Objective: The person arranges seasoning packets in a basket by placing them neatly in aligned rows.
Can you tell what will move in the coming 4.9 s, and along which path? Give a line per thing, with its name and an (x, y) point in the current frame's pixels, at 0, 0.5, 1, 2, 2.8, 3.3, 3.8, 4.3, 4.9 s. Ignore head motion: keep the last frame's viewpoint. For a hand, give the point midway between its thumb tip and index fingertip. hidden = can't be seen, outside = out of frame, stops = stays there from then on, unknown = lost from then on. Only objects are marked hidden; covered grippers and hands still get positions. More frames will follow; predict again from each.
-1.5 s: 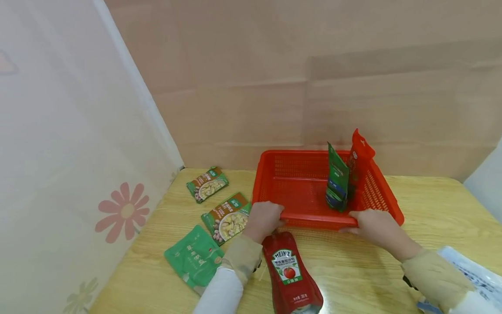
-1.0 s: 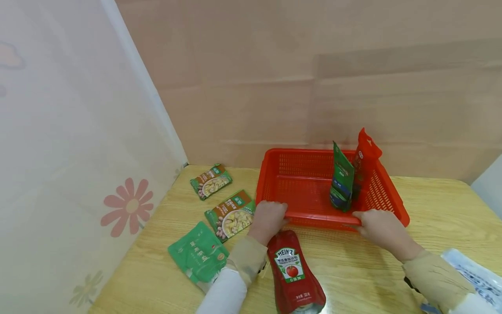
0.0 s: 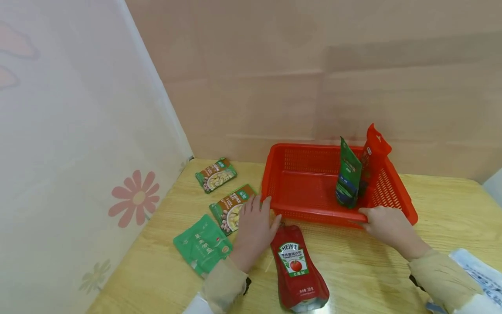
light green salt pouch: (205, 248) (205, 248) (208, 250) (209, 250) (213, 251) (211, 239) (243, 235) (282, 240) (300, 241)
left hand: (279, 209) (226, 224) (191, 248) (197, 246) (198, 244) (203, 234) (238, 224) (278, 224) (296, 224)
right hand: (370, 226) (370, 226) (369, 226) (370, 226) (369, 226) (367, 227) (364, 227) (365, 220) (376, 214)

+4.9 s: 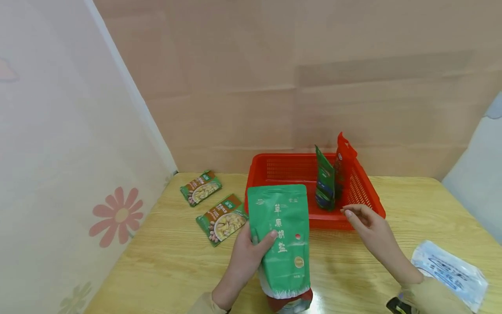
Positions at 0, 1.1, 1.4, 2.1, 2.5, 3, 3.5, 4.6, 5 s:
light green salt pouch: (281, 240) (303, 244) (316, 228) (337, 239) (342, 239) (349, 239) (354, 240) (354, 219) (343, 171)
left hand: (278, 227) (288, 235) (294, 243) (306, 246) (312, 247) (313, 242) (280, 220) (274, 223) (273, 222)
right hand: (349, 213) (315, 261) (322, 251) (344, 239) (350, 236) (355, 235) (362, 237) (358, 223) (344, 180)

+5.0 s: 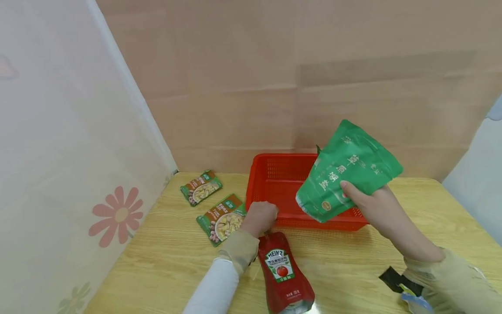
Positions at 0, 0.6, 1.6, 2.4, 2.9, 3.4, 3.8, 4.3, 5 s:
light green salt pouch: (346, 171) (326, 150) (315, 164) (310, 178) stops
right hand: (347, 180) (331, 156) (324, 171) (321, 185) (321, 191) (320, 198) (322, 197) (321, 197) (333, 205)

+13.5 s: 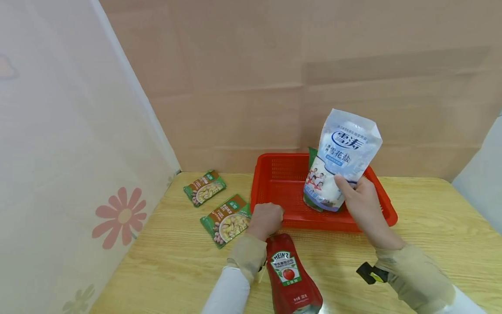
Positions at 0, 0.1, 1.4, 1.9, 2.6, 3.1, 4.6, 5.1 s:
white and blue salt bag: (340, 160) (335, 159) (299, 170) (299, 171) (301, 177) stops
right hand: (342, 169) (338, 168) (307, 180) (307, 180) (308, 186) (305, 198) stops

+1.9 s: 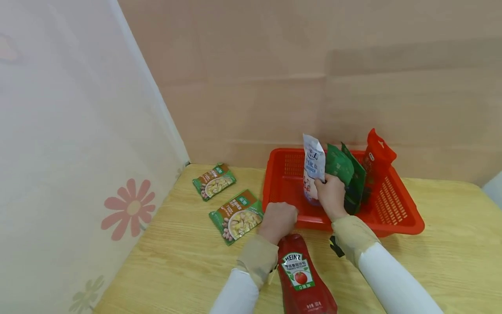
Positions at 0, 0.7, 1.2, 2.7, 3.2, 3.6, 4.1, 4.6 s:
right hand: (323, 179) (323, 186) (320, 198) (321, 200) (323, 201) (323, 205) (322, 204) (320, 198)

